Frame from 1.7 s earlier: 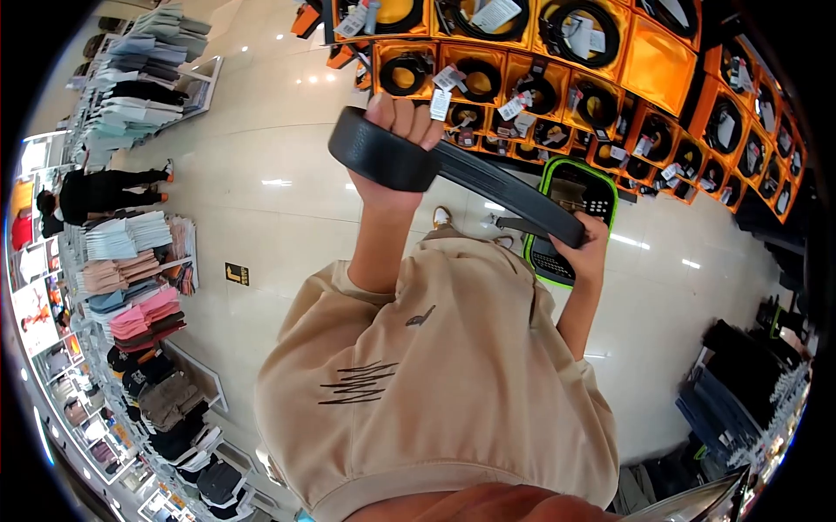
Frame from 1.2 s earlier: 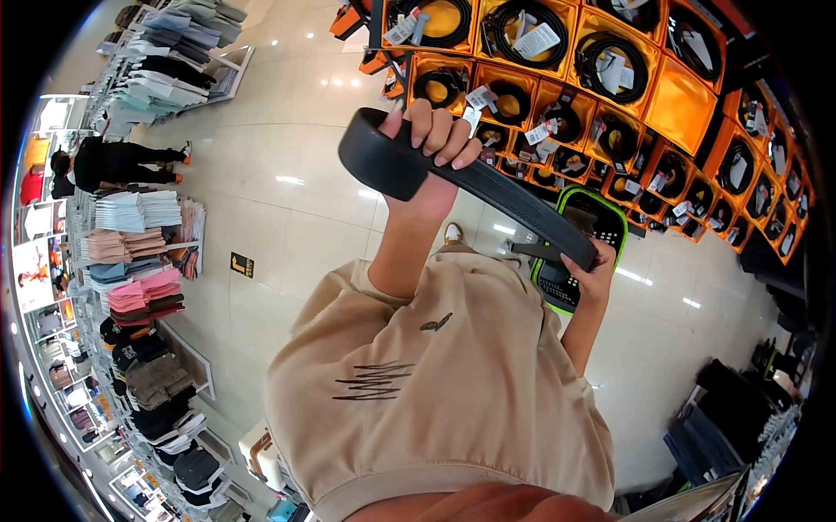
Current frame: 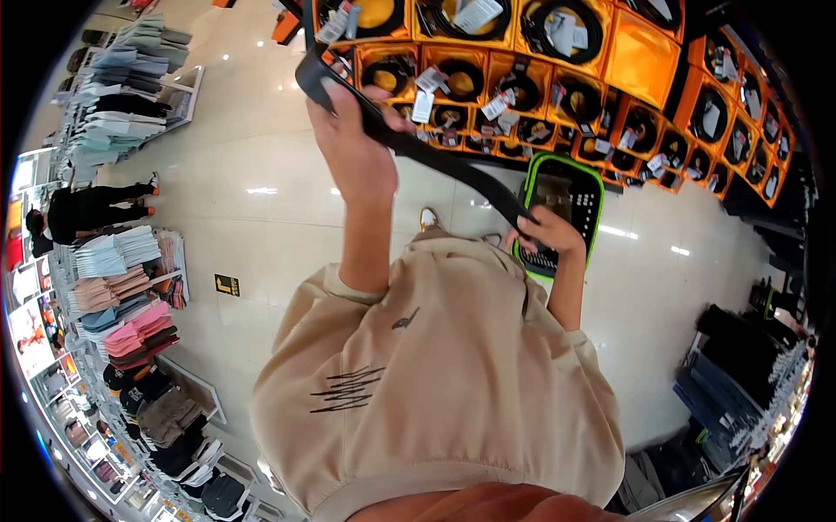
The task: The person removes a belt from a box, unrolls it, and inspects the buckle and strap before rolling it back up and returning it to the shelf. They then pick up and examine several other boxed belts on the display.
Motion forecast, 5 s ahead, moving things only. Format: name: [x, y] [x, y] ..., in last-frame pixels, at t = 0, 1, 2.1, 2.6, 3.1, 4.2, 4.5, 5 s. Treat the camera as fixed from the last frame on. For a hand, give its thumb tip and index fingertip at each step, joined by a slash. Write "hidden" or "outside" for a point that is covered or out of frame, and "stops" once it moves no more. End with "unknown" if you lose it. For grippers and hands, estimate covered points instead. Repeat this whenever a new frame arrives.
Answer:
black leather belt: [425, 154] [466, 173] [490, 179] [450, 200] [510, 208] [505, 207] [495, 200] [489, 190]
left hand: [332, 88]/[342, 69] [466, 139]/[474, 110] [450, 133]/[480, 128] [320, 125]/[332, 111] [518, 172]/[553, 173] [460, 121]/[448, 138] [438, 119]/[423, 137] [421, 125]/[424, 124]
right hand: [514, 219]/[512, 245] [512, 198]/[505, 231] [511, 183]/[508, 212] [538, 227]/[540, 240] [519, 204]/[505, 224] [562, 189]/[499, 220] [570, 190]/[506, 222] [554, 214]/[538, 219]

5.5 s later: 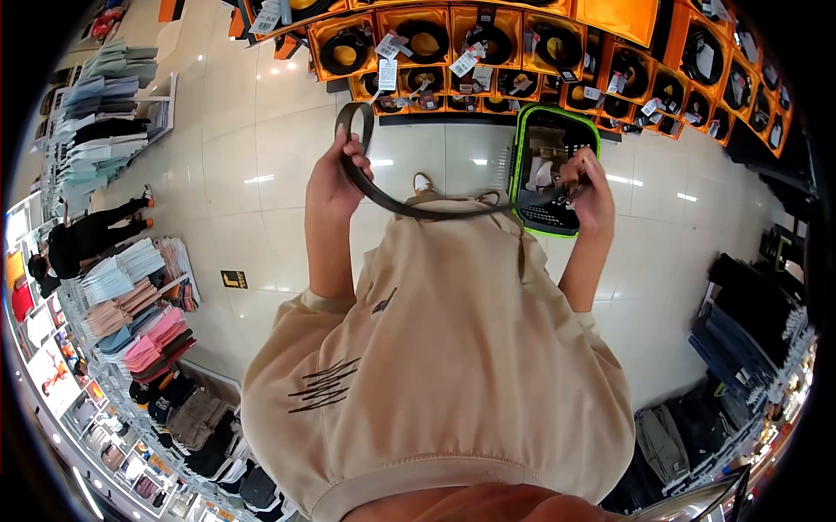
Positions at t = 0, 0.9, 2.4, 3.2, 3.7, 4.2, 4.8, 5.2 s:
black leather belt: [418, 211] [399, 83] [452, 139] [455, 133] [393, 108] [431, 94] [440, 98] [415, 94]
left hand: [339, 130]/[350, 138] [363, 115]/[367, 144] [403, 83]/[405, 73] [326, 92]/[325, 77] [487, 140]/[491, 104] [471, 110]/[477, 97] [491, 138]/[490, 113] [504, 172]/[497, 115]
right hand: [586, 160]/[583, 164] [461, 137]/[459, 139] [596, 230]/[537, 221] [649, 190]/[609, 191] [498, 127]/[523, 113] [543, 116]/[552, 93] [517, 126]/[541, 115] [497, 161]/[515, 84]

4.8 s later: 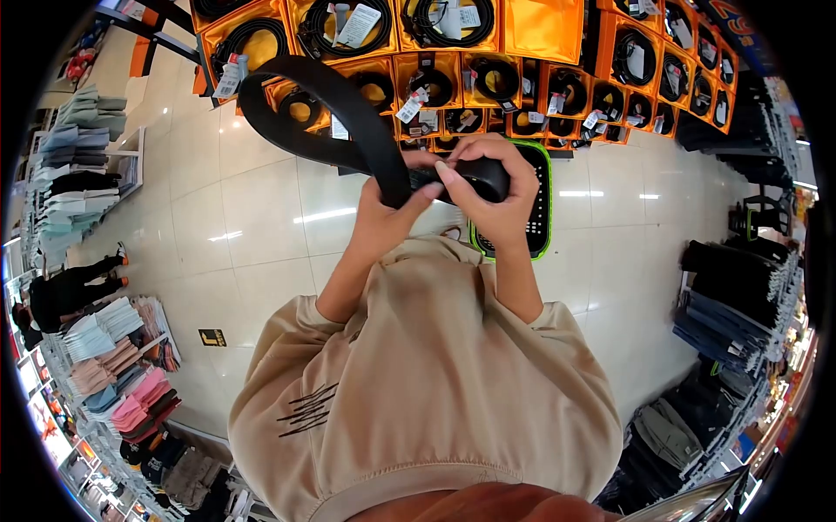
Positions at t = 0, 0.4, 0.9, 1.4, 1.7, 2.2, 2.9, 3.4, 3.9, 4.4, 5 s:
black leather belt: [379, 154] [357, 153] [399, 166] [406, 162] [379, 174] [388, 175] [385, 167] [396, 179] [402, 184] [395, 215] [415, 198]
left hand: [428, 183]/[426, 160] [443, 212]/[431, 161] [419, 176]/[425, 168] [410, 180]/[409, 153] [410, 183]/[397, 157] [424, 185]/[412, 168] [397, 176]/[383, 137] [407, 185]/[396, 146] [409, 187]/[396, 145] [409, 201]/[410, 171] [409, 209]/[405, 181]
right hand: [447, 170]/[466, 156] [436, 203]/[441, 132] [427, 216]/[428, 164] [474, 208]/[459, 183] [460, 212]/[453, 177] [504, 225]/[462, 199] [406, 188]/[426, 168] [411, 208]/[445, 177] [410, 227]/[450, 178] [496, 181]/[434, 163] [448, 173]/[436, 196]

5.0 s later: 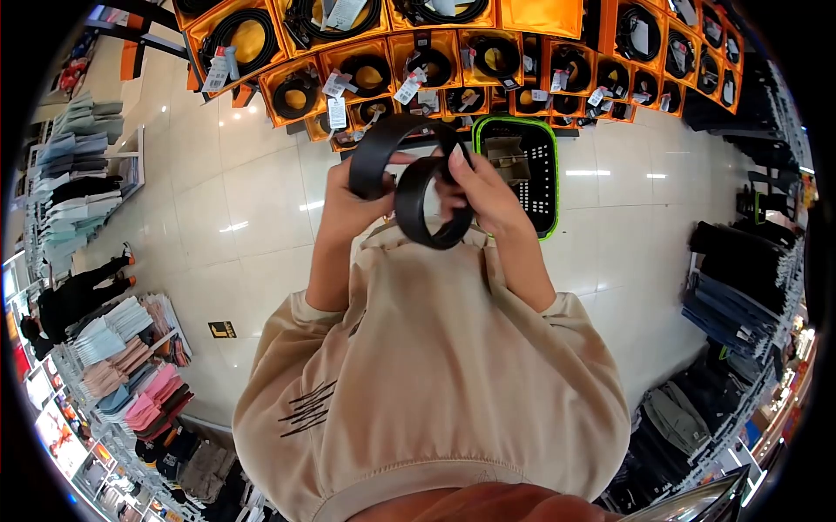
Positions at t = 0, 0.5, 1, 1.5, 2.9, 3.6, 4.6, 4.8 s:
black leather belt: [413, 180] [446, 164] [448, 175] [439, 173] [434, 178] [446, 148] [395, 128] [420, 103]
left hand: [408, 192]/[402, 163] [444, 199]/[428, 161] [430, 179]/[422, 158] [437, 181]/[429, 155] [437, 185]/[430, 151] [411, 132]/[412, 119] [350, 112]/[353, 96] [382, 91]/[382, 68]
right hand: [447, 153]/[435, 177] [497, 127]/[473, 131] [434, 162]/[461, 163] [455, 139]/[453, 150] [421, 163]/[438, 148] [470, 132]/[488, 115] [427, 115]/[445, 108] [447, 95]/[469, 92]

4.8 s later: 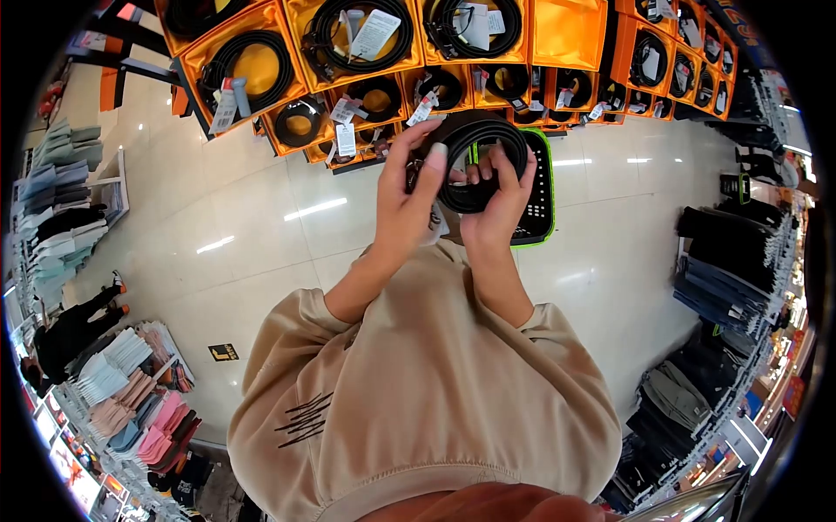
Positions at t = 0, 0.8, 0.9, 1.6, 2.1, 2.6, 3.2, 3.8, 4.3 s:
black leather belt: [473, 161] [605, 92] [604, 92] [622, 87] [589, 34] [574, 19] [562, 18] [572, 15] [576, 18]
left hand: [441, 154]/[435, 121] [606, 109]/[610, 51] [603, 110]/[600, 55] [593, 89]/[579, 56] [552, 24]/[547, 24] [604, 102]/[575, 43] [582, 102]/[569, 61] [559, 86]/[564, 65] [555, 37]/[552, 7]
right hand: [496, 150]/[513, 144] [592, 73]/[575, 61] [592, 76]/[573, 63] [590, 62]/[584, 58] [597, 26]/[603, 25] [583, 11]/outside [564, 24]/outside [546, 34]/outside [564, 35]/outside

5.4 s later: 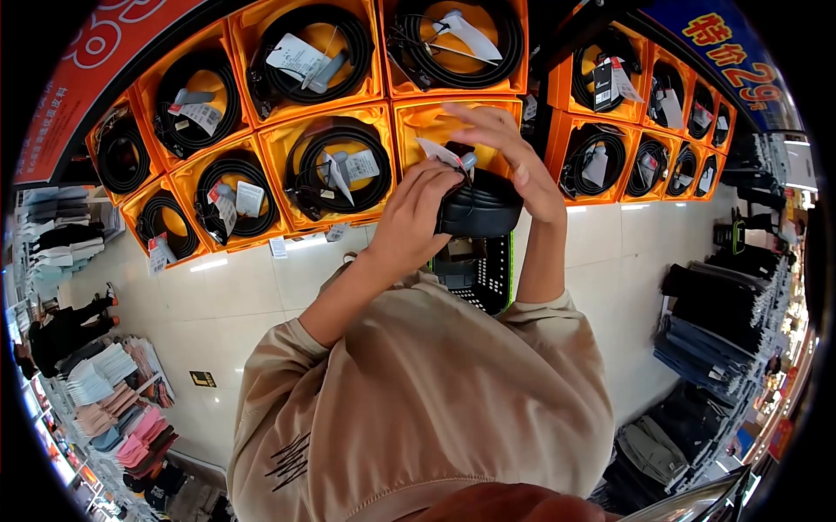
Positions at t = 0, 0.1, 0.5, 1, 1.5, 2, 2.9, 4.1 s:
black leather belt: [477, 202] [476, 206] [479, 213] [486, 197] [477, 170] [460, 161] [459, 153] [462, 152]
left hand: [453, 215]/[458, 176] [454, 219]/[453, 174] [468, 217]/[442, 165] [466, 197]/[426, 140] [455, 170]/[422, 134] [440, 171]/[417, 143] [421, 171]/[383, 128] [382, 202]/[376, 184]
right hand: [514, 168]/[452, 140] [499, 167]/[458, 152] [504, 185]/[486, 152] [495, 167]/[505, 147] [507, 186]/[533, 133] [497, 145]/[499, 114] [484, 135]/[492, 115] [467, 143]/[483, 151]

